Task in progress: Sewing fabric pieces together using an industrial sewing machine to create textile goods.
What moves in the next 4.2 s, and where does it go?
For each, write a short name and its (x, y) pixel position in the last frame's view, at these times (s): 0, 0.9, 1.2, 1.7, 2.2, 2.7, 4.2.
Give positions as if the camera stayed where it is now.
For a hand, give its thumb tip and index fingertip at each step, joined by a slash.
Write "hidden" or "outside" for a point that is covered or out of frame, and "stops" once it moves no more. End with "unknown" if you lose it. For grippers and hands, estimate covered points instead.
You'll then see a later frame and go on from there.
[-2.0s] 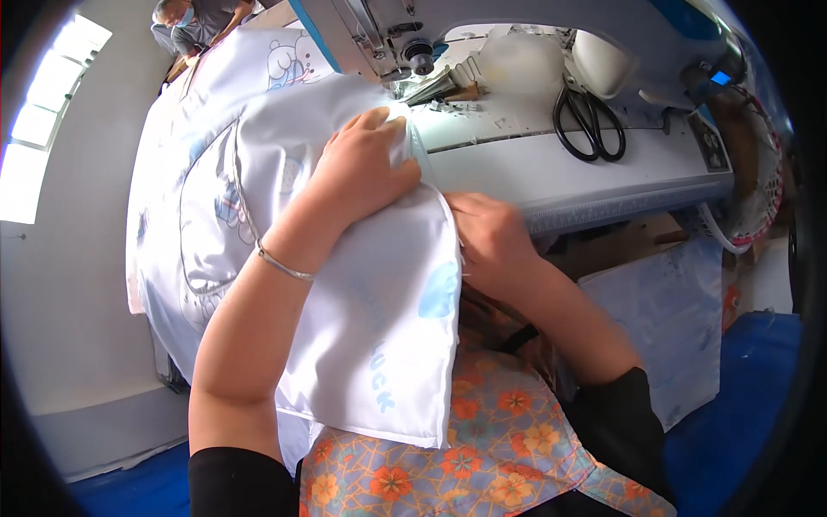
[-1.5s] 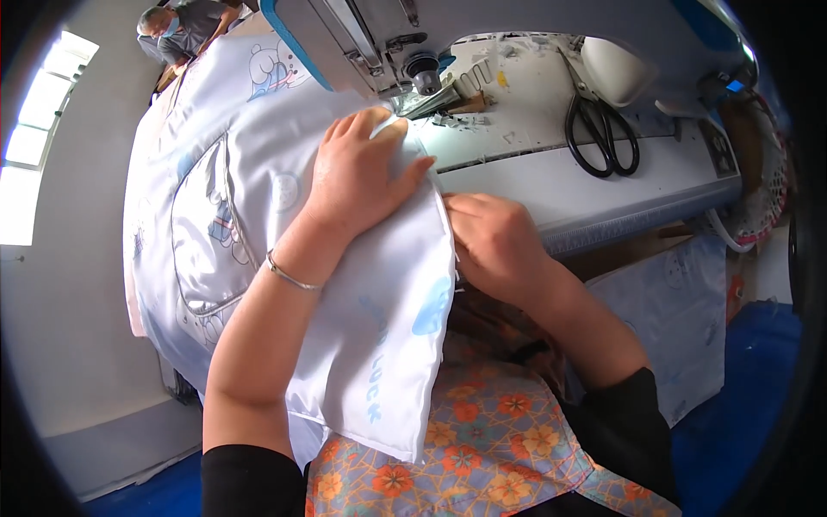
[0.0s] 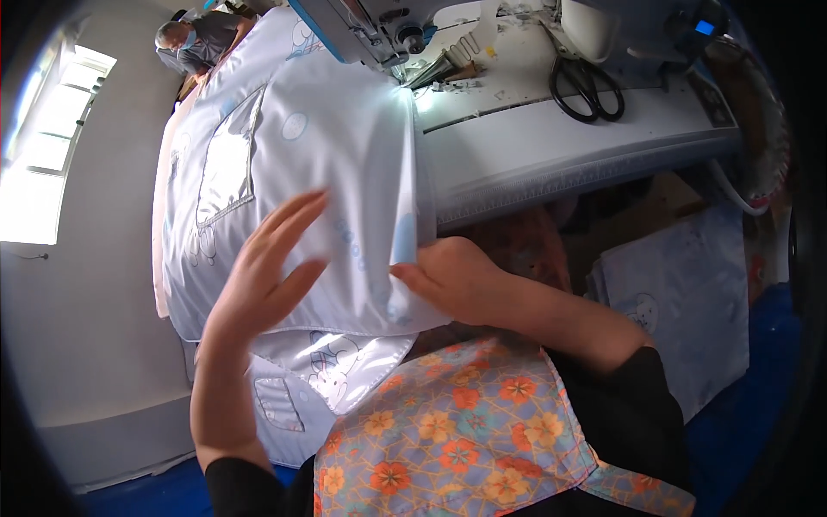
pale printed fabric cover with pocket and zippers: (297, 194) (292, 200) (296, 184) (294, 165) (287, 160) (283, 150) (261, 163)
black scissors: (580, 78) (580, 78) (580, 78) (580, 78) (580, 78) (580, 78) (564, 72)
left hand: (323, 264)/(324, 200) (408, 133)/(407, 109) (410, 132)/(409, 109) (401, 133)/(408, 107) (399, 142)/(399, 115) (398, 143)/(409, 112) (411, 135)/(379, 97)
right hand: (393, 279)/(412, 285) (441, 313)/(424, 299) (437, 289)/(423, 273) (433, 232)/(414, 209) (444, 205)/(429, 191) (446, 197)/(426, 175) (591, 93)/(580, 60)

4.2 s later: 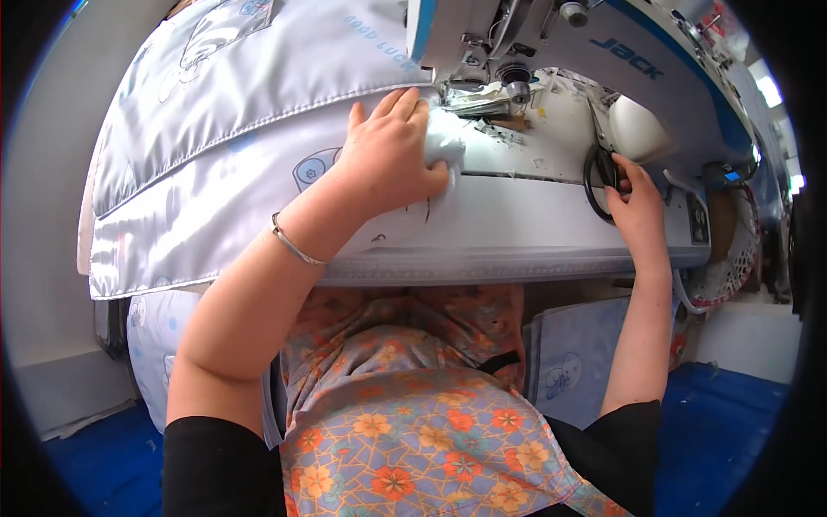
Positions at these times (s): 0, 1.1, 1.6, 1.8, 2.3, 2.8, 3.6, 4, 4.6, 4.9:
pale printed fabric cover with pocket and zippers: (252, 129) (232, 104) (155, 64) (135, 82) (94, 129) (192, 147) (182, 193) (184, 210) (169, 211) (133, 213)
black scissors: (603, 164) (446, 161) (615, 193) (633, 207) (633, 207) (633, 207) (621, 190) (620, 197) (302, 126) (166, 71)
left hand: (436, 163)/(415, 106) (368, 107)/(393, 89) (92, 151)/(87, 116) unknown
right hand: (611, 188)/(615, 155) (476, 117)/(439, 155) (602, 213)/(605, 183) (389, 213)/(372, 146) (179, 272)/(188, 256) (298, 209)/(308, 205) (624, 210)/(629, 196) (632, 225)/(632, 184) (382, 170)/(358, 100) (237, 67)/(268, 38)

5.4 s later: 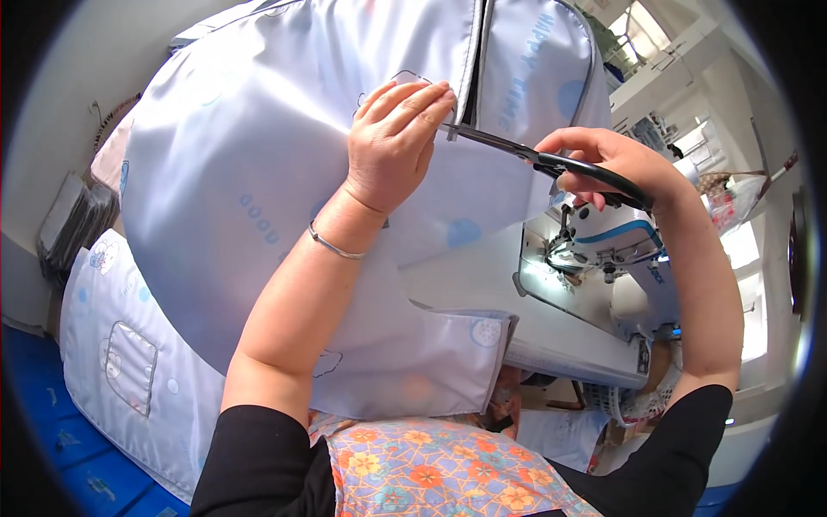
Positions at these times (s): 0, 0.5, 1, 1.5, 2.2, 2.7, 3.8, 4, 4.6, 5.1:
pale printed fabric cover with pocket and zippers: (297, 194) (296, 195) (301, 192) (300, 187) (308, 169) (307, 176) (413, 251) (394, 232) (364, 205) (406, 180)
black scissors: (549, 162) (553, 156) (561, 172) (546, 171) (555, 282) (597, 339) (607, 325) stops
left hand: (422, 119)/(452, 100) (425, 120)/(453, 104) (430, 119)/(448, 106) (424, 123)/(451, 107) (421, 121)/(439, 111) (419, 126)/(436, 115) (487, 221)/(472, 217) (472, 221)/(463, 212) (399, 185)/(402, 181) (476, 217)/(470, 200)
right hand: (555, 180)/(538, 162) (558, 184)/(541, 156) (567, 211)/(557, 173) (549, 200)/(533, 164) (574, 301)/(556, 269) (594, 347)/(603, 332) (506, 300)/(481, 290) (488, 290)/(464, 274) (499, 288)/(520, 266) (532, 365)/(550, 353)

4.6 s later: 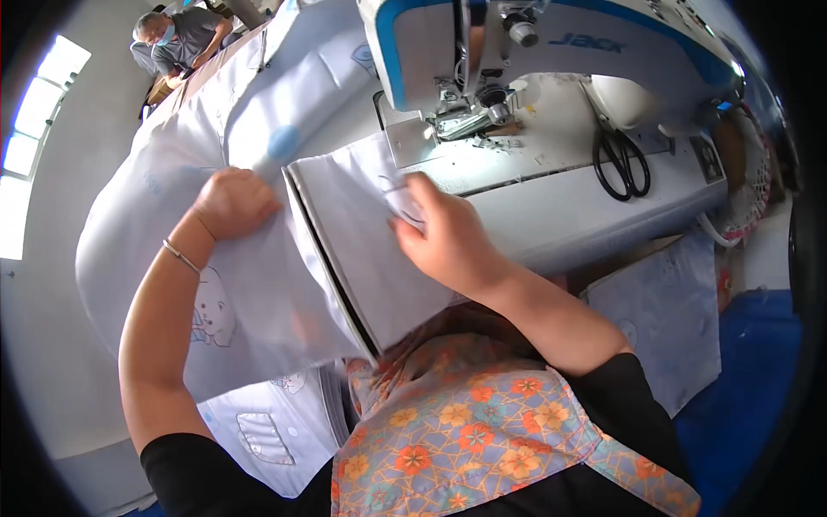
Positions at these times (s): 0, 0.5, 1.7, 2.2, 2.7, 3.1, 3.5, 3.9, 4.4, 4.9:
pale printed fabric cover with pocket and zippers: (252, 246) (245, 216) (206, 217) (177, 357) (146, 375) (208, 246) (221, 243) (233, 245) stops
pale fabric panel with puppy print: (662, 310) (662, 310) (717, 339) hidden (356, 294) (434, 349) (423, 406) (444, 372) (434, 347) (442, 349)
left hand: (267, 200)/(267, 195) (336, 165)/(327, 151) (156, 144)/(165, 126) unknown
right hand: (395, 224)/(398, 183) (529, 268)/(540, 245) unknown

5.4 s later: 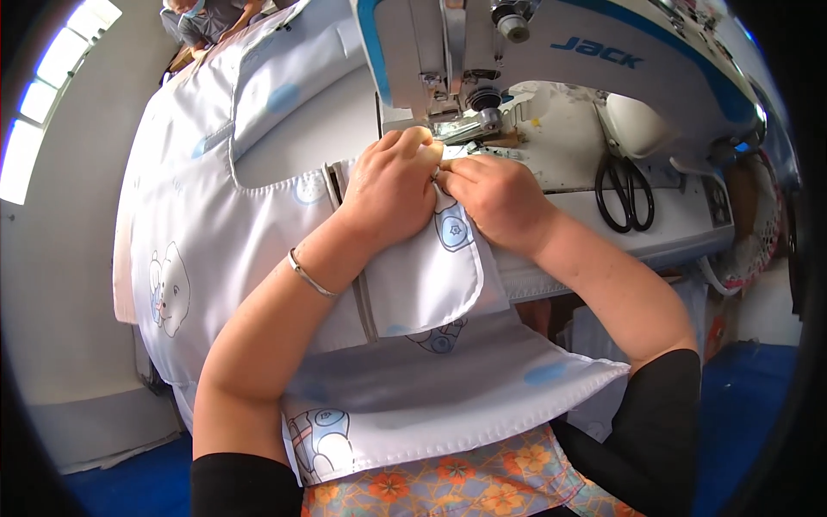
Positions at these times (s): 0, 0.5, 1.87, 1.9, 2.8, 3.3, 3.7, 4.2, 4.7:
pale printed fabric cover with pocket and zippers: (233, 220) (249, 207) (246, 237) (243, 241) (252, 208) (252, 209) (250, 207) (251, 204) (256, 197)
pale fabric panel with puppy print: (420, 368) (425, 361) (406, 376) (405, 377) (406, 355) (409, 347) stops
left hand: (425, 176)/(437, 151) (394, 264)/(399, 222) (390, 305)/(412, 243) (399, 295)/(423, 237) (432, 214)/(436, 198) (427, 188)/(426, 177) (415, 189)/(418, 170) (412, 183)/(419, 171) (405, 199)/(417, 175)
right hand: (456, 190)/(446, 180) (452, 172)/(439, 160) (464, 257)/(453, 243) (468, 263)/(456, 246) (469, 265)/(448, 251) (466, 273)/(427, 260) (454, 253)/(417, 234) (465, 270)/(423, 262) (454, 266)/(417, 251)

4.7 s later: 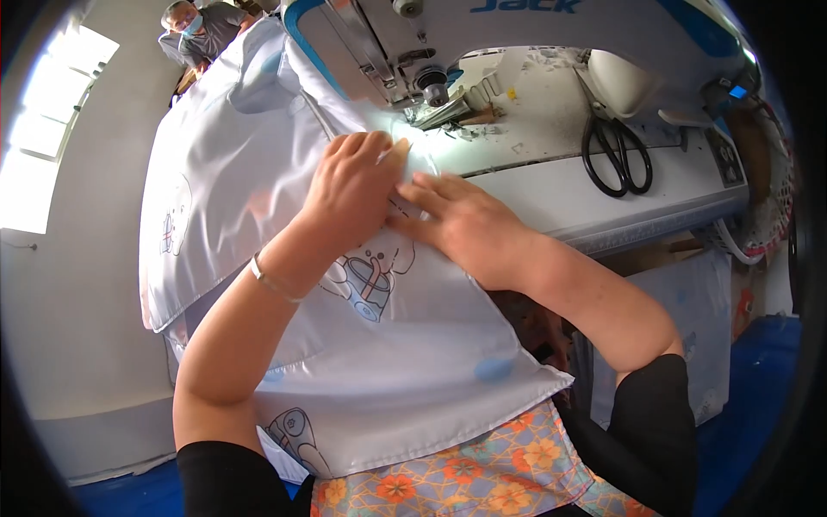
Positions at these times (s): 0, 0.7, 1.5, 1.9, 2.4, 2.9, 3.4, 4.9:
pale printed fabric cover with pocket and zippers: (239, 174) (245, 182) (250, 174) (258, 168) (213, 172) (195, 182) (245, 239) (249, 236)
pale fabric panel with puppy print: (388, 330) (378, 337) (373, 335) (372, 332) (361, 352) (451, 368) (472, 371) (414, 362)
left hand: (384, 174)/(396, 151) (402, 196)/(408, 175) (389, 174)/(395, 152) (403, 165)/(402, 158) (400, 164)/(400, 160) (406, 166)/(399, 158) (428, 175)/(412, 136) (406, 168)/(409, 149)
right hand: (437, 241)/(396, 225) (439, 249)/(397, 232) (451, 263)/(399, 249) (435, 257)/(389, 237) (359, 255)/(326, 244) (421, 300)/(403, 301) (498, 323)/(494, 298) (528, 129)/(528, 124)

